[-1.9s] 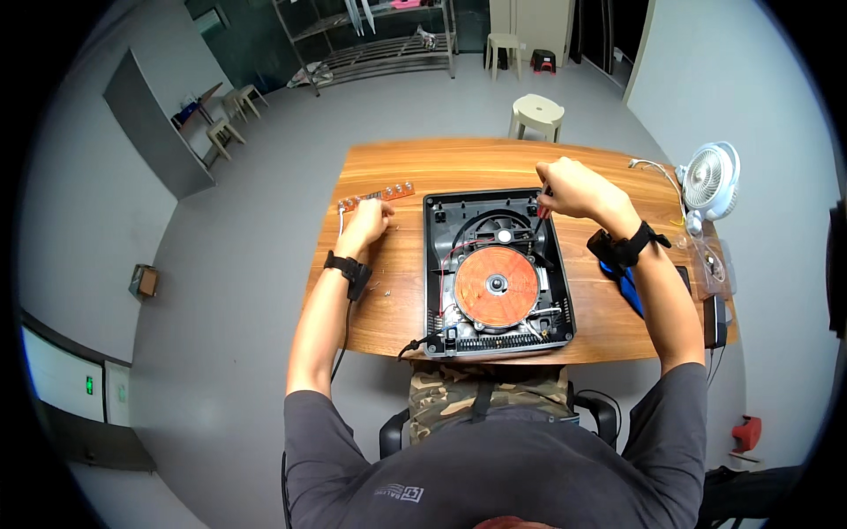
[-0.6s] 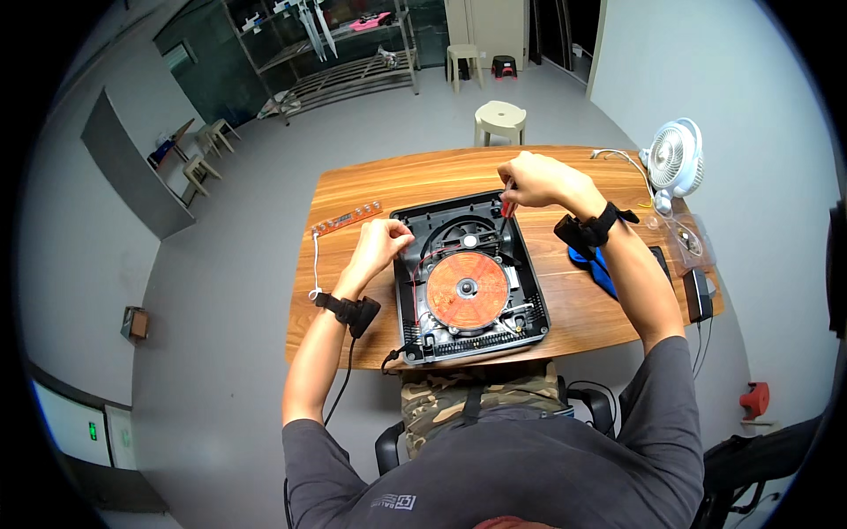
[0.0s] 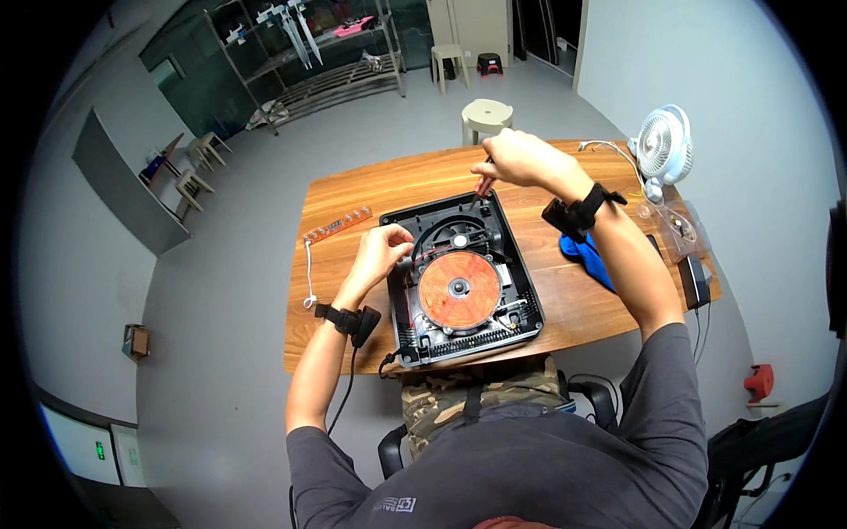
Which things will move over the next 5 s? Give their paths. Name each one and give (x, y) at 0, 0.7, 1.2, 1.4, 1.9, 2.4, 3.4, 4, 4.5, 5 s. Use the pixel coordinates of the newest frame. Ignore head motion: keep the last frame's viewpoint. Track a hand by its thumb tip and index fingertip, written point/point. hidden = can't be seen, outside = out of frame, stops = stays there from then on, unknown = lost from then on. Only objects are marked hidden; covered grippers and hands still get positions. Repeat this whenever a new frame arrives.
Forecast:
red and black handled screwdriver: (483, 186) (448, 194) (454, 196) (455, 197) (457, 201) (439, 218) (422, 228) stops
left hand: (411, 244)/(410, 242) (409, 228)/(411, 224) (410, 228)/(414, 226) (411, 228)/(415, 226) (424, 250)/(422, 227) (429, 260)/(425, 243) stops
right hand: (479, 174)/(498, 166) (459, 175)/(465, 167) (467, 176)/(475, 176) (468, 174)/(476, 177) (461, 188)/(470, 176) (440, 213)/(450, 196) (416, 218)/(421, 190) (411, 206)/(424, 188) (414, 206)/(429, 189) (397, 199)/(428, 198)

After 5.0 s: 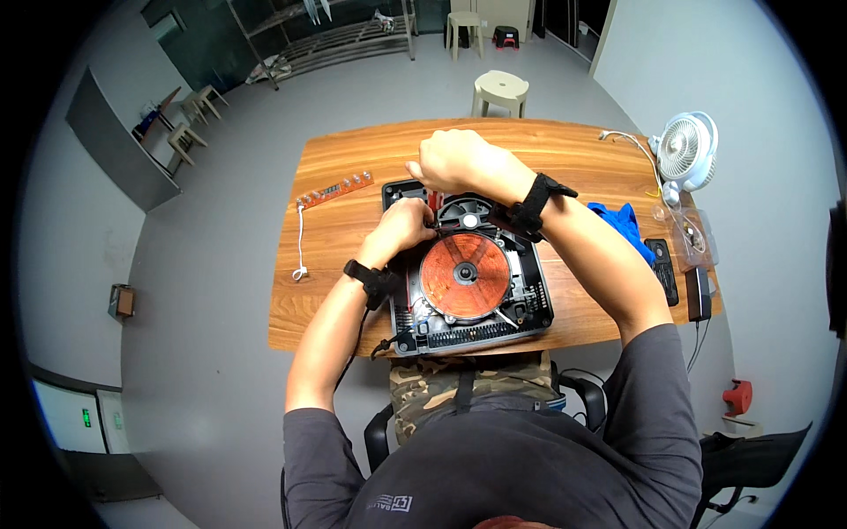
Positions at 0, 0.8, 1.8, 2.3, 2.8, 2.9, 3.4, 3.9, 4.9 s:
left hand: (430, 236)/(427, 223) (431, 235)/(428, 222) (430, 236)/(426, 223) (438, 199)/(430, 182) (442, 200)/(432, 181) (443, 200)/(430, 179) (435, 197)/(427, 184) (432, 198)/(423, 174) (438, 203)/(432, 185)
right hand: (406, 169)/(440, 171) (424, 176)/(441, 164) (433, 183)/(448, 162) (413, 176)/(436, 163) (418, 174)/(431, 169) (416, 173)/(428, 168) (421, 184)/(425, 167) (415, 184)/(421, 166) (418, 181)/(439, 170)

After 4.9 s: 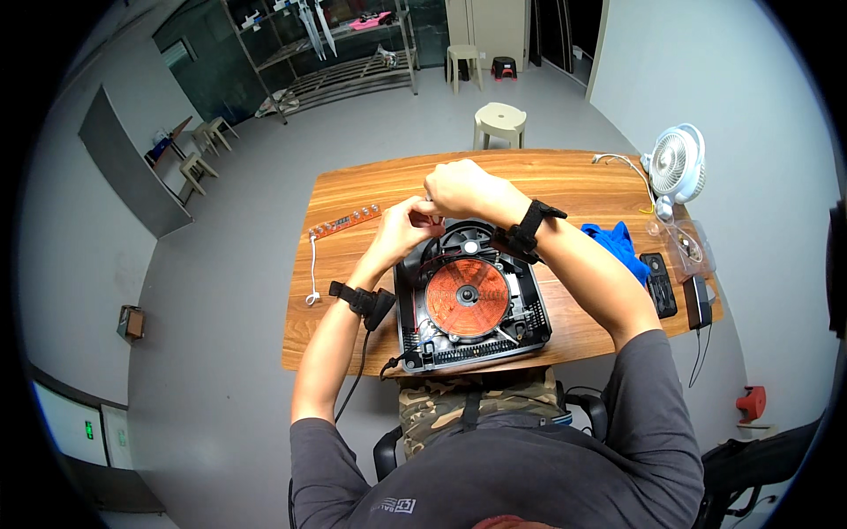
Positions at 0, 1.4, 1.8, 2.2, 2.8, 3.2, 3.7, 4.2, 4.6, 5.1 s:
red and black handled screwdriver: (435, 218) (441, 216) (466, 249) (536, 233) (537, 253) (538, 255) (536, 256) (535, 254) (537, 260) (538, 261)
narrow orange circuit board with white cable: (345, 221) (345, 221) (345, 221) (345, 221) (341, 223) (345, 224) (347, 225) (326, 209) (373, 223) (453, 214)
left hand: (440, 232)/(434, 215) (443, 229)/(444, 207) (462, 257)/(466, 239) (379, 269)/(378, 262) (315, 249)/(314, 238) (327, 243)/(328, 220) (328, 237)/(331, 228) (308, 227)/(308, 213) (351, 235)/(355, 218) (429, 226)/(431, 214)
right hand: (421, 212)/(440, 202) (452, 220)/(468, 204) (473, 256)/(486, 246) (539, 244)/(550, 242) (537, 263)/(548, 259) (537, 265)/(547, 262) (535, 268)/(539, 258) (532, 265)/(537, 257) (526, 253)/(549, 261) (504, 220)/(499, 205)

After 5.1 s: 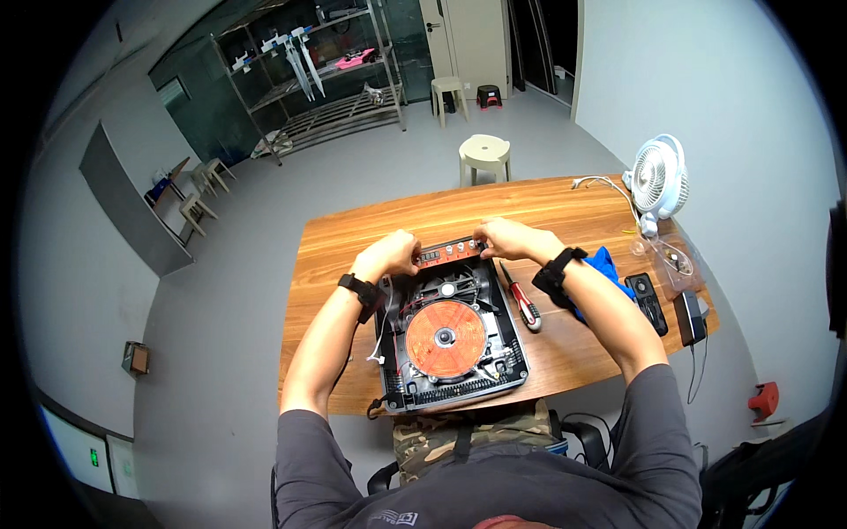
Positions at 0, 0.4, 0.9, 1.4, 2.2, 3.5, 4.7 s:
left hand: (411, 269)/(412, 256) (412, 269)/(414, 254) (412, 273)/(415, 256) (384, 283)/(384, 263) (389, 284)/(385, 268) (391, 323)/(393, 317) (405, 352)/(400, 348)

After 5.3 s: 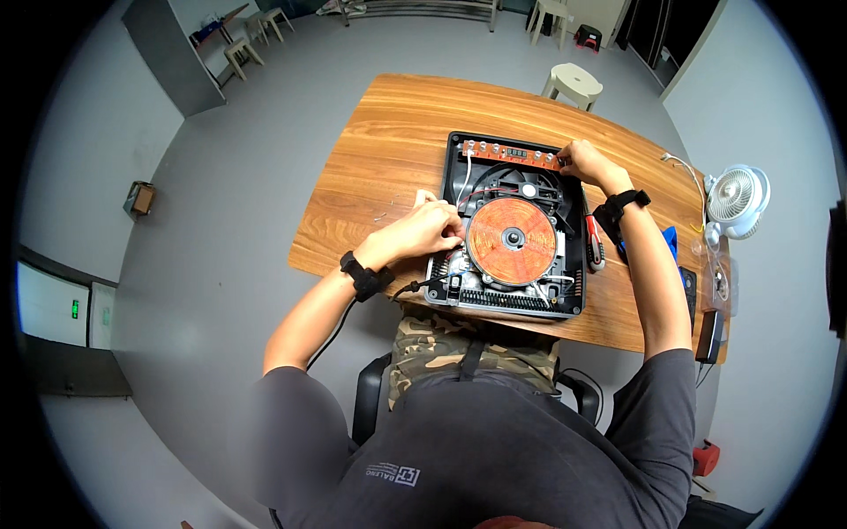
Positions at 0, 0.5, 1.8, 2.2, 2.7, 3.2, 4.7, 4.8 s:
left hand: (457, 242)/(453, 239) (459, 243)/(454, 239) (456, 240)/(448, 230) (449, 162)/(468, 154) (436, 163)/(452, 152) (388, 189)/(393, 183) (410, 159)/(413, 151) (419, 160)/(423, 153)
right hand: (564, 173)/(558, 156) (564, 173)/(558, 158) (558, 173)/(554, 160) (556, 173)/(554, 163) (557, 174)/(554, 166) (555, 172)/(555, 159) (587, 242)/(596, 246) (592, 240)/(599, 239)

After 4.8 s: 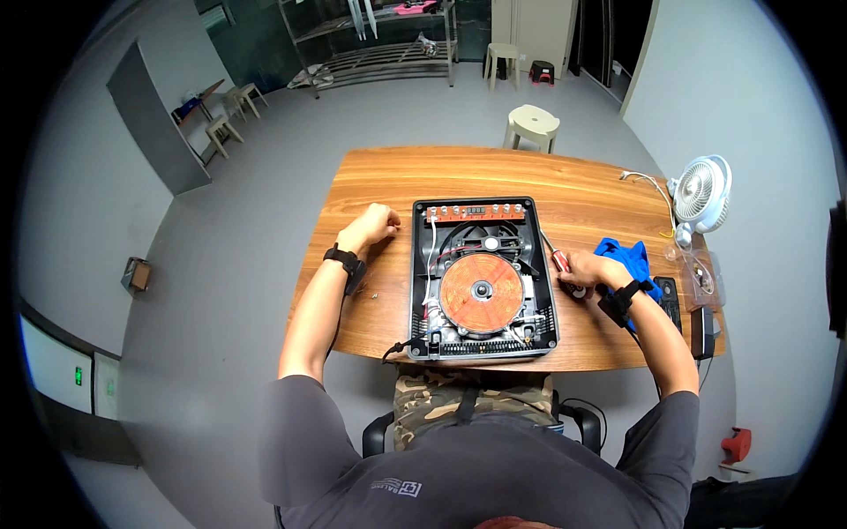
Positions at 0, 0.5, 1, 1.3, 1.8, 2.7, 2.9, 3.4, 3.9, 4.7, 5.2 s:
red and black handled screwdriver: (561, 262) (565, 225) (532, 224) (517, 234) (517, 239) stops
left hand: (392, 230)/(396, 222) (401, 227)/(401, 223) (421, 212)/(418, 207) (453, 223)/(456, 218) (457, 227)/(461, 217) (462, 230)/(466, 224) (462, 230)/(467, 225) (462, 229)/(467, 224) (462, 231)/(468, 225) stops
right hand: (562, 274)/(570, 271) (568, 239)/(577, 234) (542, 241)/(546, 228) (529, 250)/(532, 233) (529, 256)/(533, 238) stops

